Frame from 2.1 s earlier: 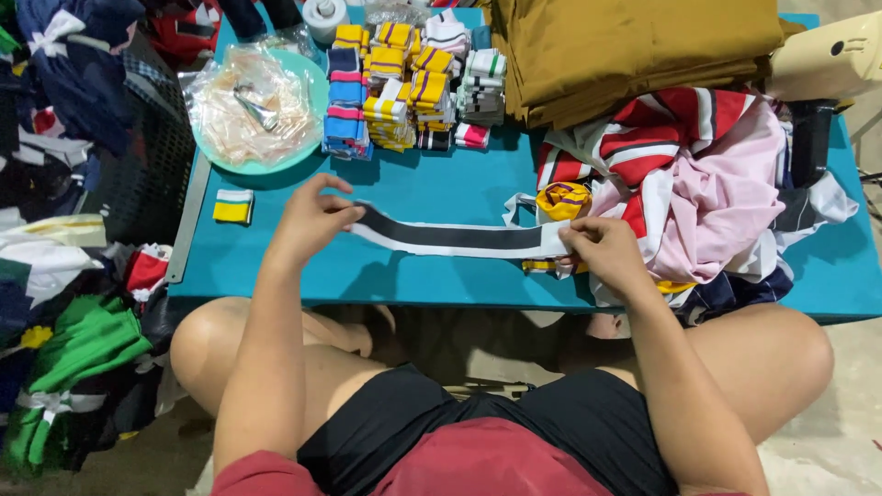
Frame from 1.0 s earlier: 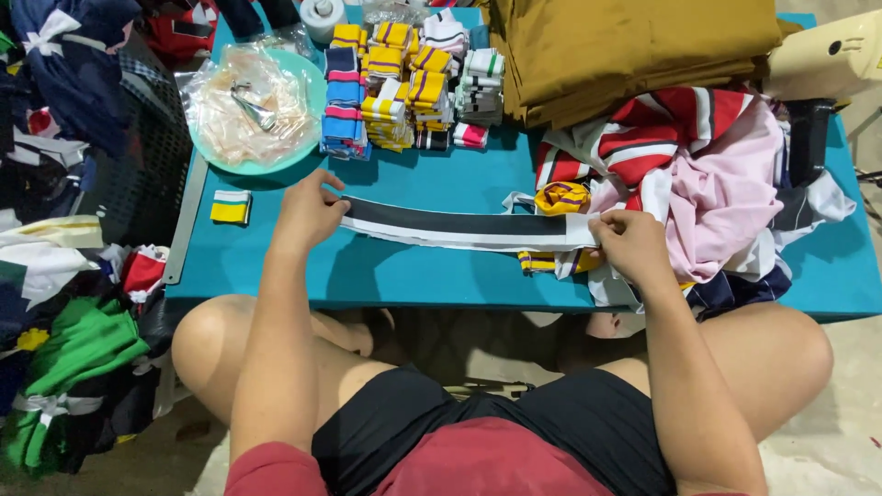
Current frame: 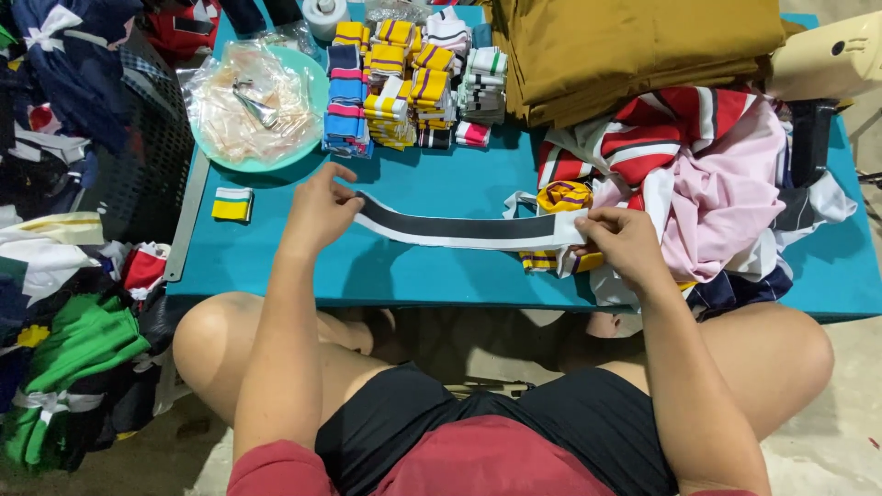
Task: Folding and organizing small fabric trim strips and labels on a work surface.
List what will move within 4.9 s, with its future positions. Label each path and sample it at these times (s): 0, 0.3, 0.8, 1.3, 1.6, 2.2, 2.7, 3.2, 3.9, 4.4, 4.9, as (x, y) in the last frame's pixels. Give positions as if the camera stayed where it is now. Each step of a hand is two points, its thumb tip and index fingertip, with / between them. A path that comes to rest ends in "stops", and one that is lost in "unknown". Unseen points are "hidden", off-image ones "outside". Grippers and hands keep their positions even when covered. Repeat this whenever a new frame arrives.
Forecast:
black and white trim strip: (464, 231) (488, 248) (518, 261) (520, 271) (508, 271) (523, 274) (482, 243) (467, 257) (475, 240) (475, 234) (495, 265)
left hand: (356, 203)/(353, 181) (440, 217)/(439, 189) (510, 261)/(511, 236) (512, 268)/(513, 250) (510, 270)/(497, 250) (490, 277)/(490, 278) (439, 227)/(443, 227) (422, 256)/(418, 247) (424, 224)/(419, 224) (419, 226)/(420, 226) (488, 267)/(484, 240)
right hand: (574, 222)/(575, 217) (549, 235)/(548, 234) (525, 257)/(521, 257) (522, 260)/(513, 266) (515, 275)/(507, 272) (563, 262)/(563, 262) (544, 245)/(544, 239) (527, 255)/(528, 250) (531, 242)/(531, 236) (531, 237)/(530, 234) (503, 263)/(504, 260)

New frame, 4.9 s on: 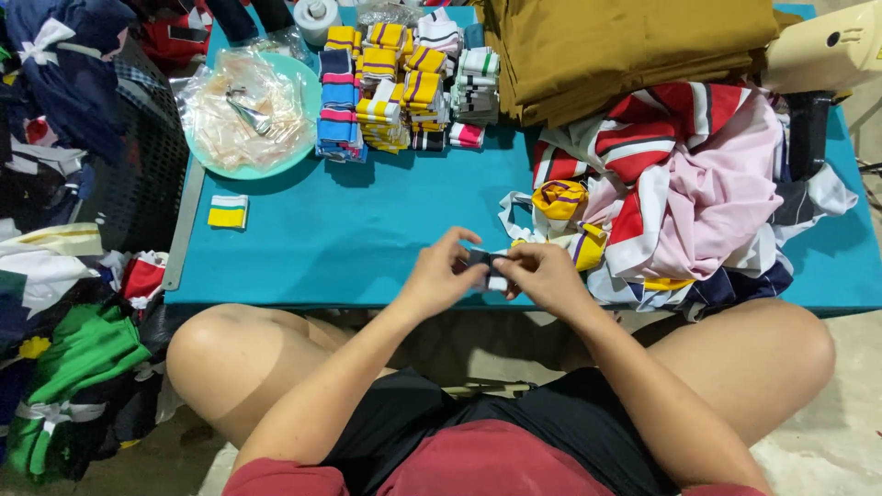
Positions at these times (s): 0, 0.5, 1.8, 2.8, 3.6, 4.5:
left hand: (482, 269)/(478, 242) (481, 266)/(490, 239) (473, 257)/(468, 251) (458, 251)/(461, 246) (486, 261)/(482, 254) (484, 263)/(489, 257)

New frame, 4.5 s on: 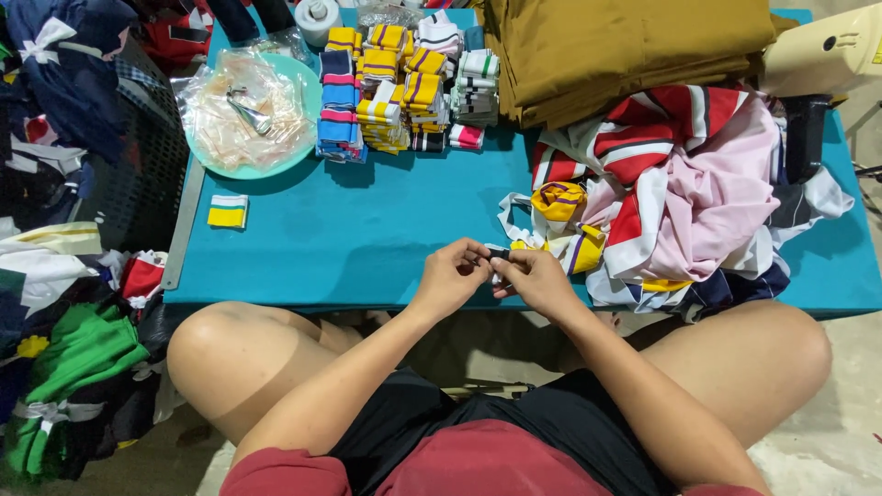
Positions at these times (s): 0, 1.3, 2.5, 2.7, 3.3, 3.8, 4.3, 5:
black and white trim strip: (498, 262) (489, 251) (527, 225) (489, 246) (488, 267) (490, 249) (470, 210) (447, 157)
left hand: (484, 262)/(489, 257) (489, 250)/(496, 260) (486, 267)/(487, 271) (486, 239)/(499, 246) (478, 261)/(484, 262) (461, 243)/(462, 249) (397, 228)/(404, 222) (417, 250)/(421, 237)
right hand: (492, 263)/(490, 276) (504, 256)/(505, 252) (525, 229)/(535, 219) (501, 259)/(491, 252) (489, 261)/(490, 257) (499, 248)/(502, 237) (473, 207)/(473, 193) (441, 149)/(451, 138)

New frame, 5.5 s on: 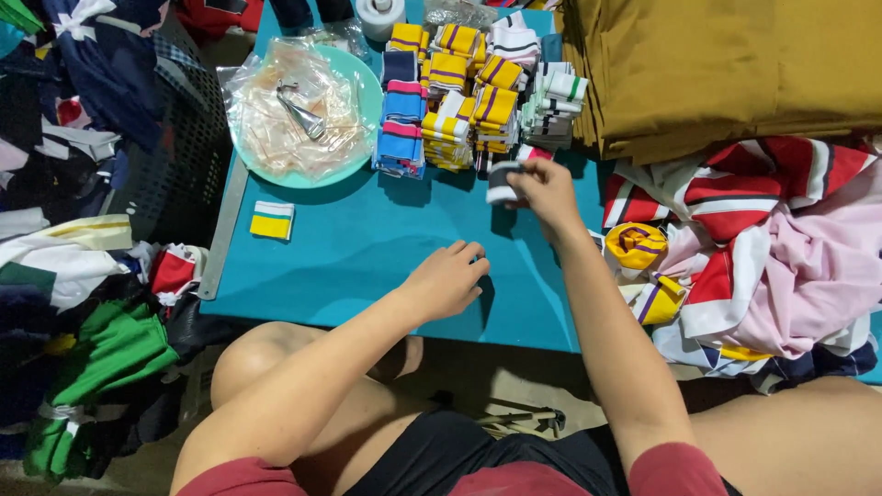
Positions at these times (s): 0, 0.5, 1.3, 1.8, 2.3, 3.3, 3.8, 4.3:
black and white trim strip: (504, 183) (491, 165) stops
pink garment with red striped trim: (779, 238) (779, 238) (779, 238) (779, 238) (779, 238) (820, 250) (780, 243) (780, 243)
left hand: (478, 288)/(481, 273) (480, 284)/(479, 270) (478, 286)/(481, 269) (480, 283)/(480, 271) (484, 282)/(483, 270) (642, 245)/(653, 231) (665, 297)/(666, 291) (648, 324)/(641, 312)
right hand: (509, 176)/(512, 166) (499, 159)/(503, 150) (495, 176)/(489, 156) (494, 189)/(484, 153) (622, 263)/(624, 235) outside (650, 271)/(654, 229) (690, 286)/(679, 250)

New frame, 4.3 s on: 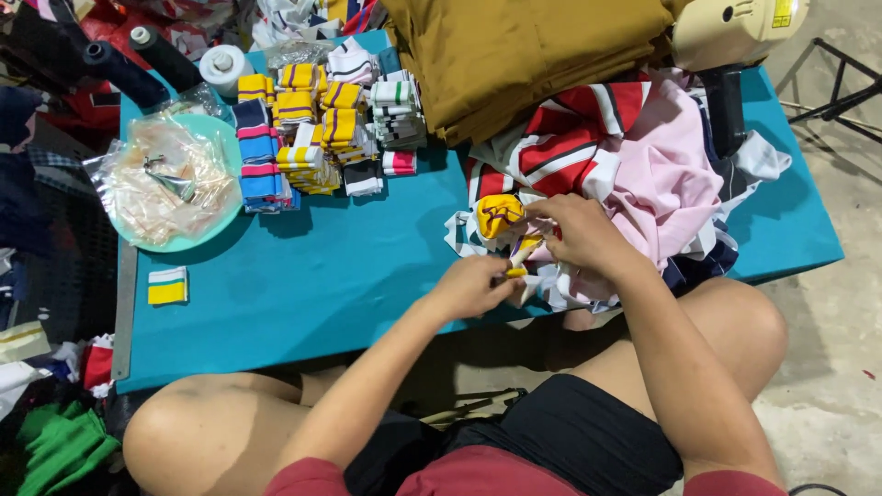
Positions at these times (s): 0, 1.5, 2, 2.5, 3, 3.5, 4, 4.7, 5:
rolled yellow trim bundle: (499, 215) (499, 215) (485, 195) (469, 207) stops
yellow and white trim strip: (521, 262) (390, 314) (353, 315) (373, 320) (371, 324) (401, 335) (401, 312) (439, 311) (434, 324)
yellow and white trim strip: (521, 262) (391, 314) (354, 315) (374, 319) (374, 313) (411, 315) (413, 303) (452, 302) (438, 320)
small yellow purple-striped trim piece: (483, 282) (483, 282) (483, 282) (483, 282) (478, 276) (436, 284) stops
left hand: (515, 286)/(513, 277) (401, 349)/(400, 267) (377, 332)/(372, 310) (375, 320)/(372, 305) (382, 321)/(382, 318) (408, 335)/(405, 345) (397, 330)/(406, 294) (439, 346)/(432, 289) (438, 342)/(441, 329)
right hand: (548, 240)/(530, 211) (386, 329)/(370, 317) (485, 249)/(456, 228) (392, 350)/(378, 272) (477, 265)/(469, 242) (419, 299)/(418, 301) (427, 293)/(434, 302) (468, 275)/(471, 275) (437, 303)/(437, 309)

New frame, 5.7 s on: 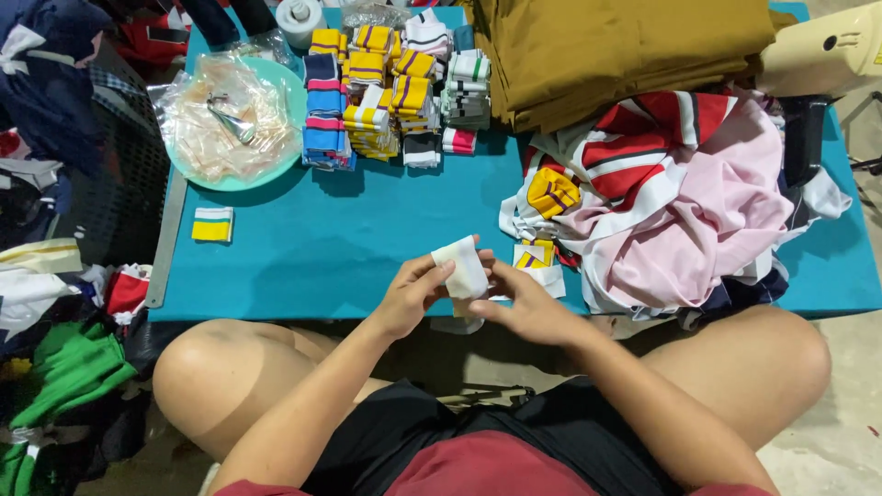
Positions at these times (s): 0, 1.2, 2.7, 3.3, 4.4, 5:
yellow and white trim strip: (462, 276) (425, 279) stops
yellow and white trim strip: (462, 269) (406, 259) (366, 223) (475, 268) (504, 271) (480, 273)
left hand: (457, 260)/(478, 246) (311, 196)/(331, 176) (384, 230)/(394, 201) (492, 314)/(494, 260) (430, 239)/(432, 239) (484, 283)/(487, 276)
right hand: (463, 306)/(461, 282) (499, 335)/(477, 324) (518, 283)/(505, 271) (486, 281)/(481, 284) (541, 269)/(534, 252) (533, 267)/(529, 250)

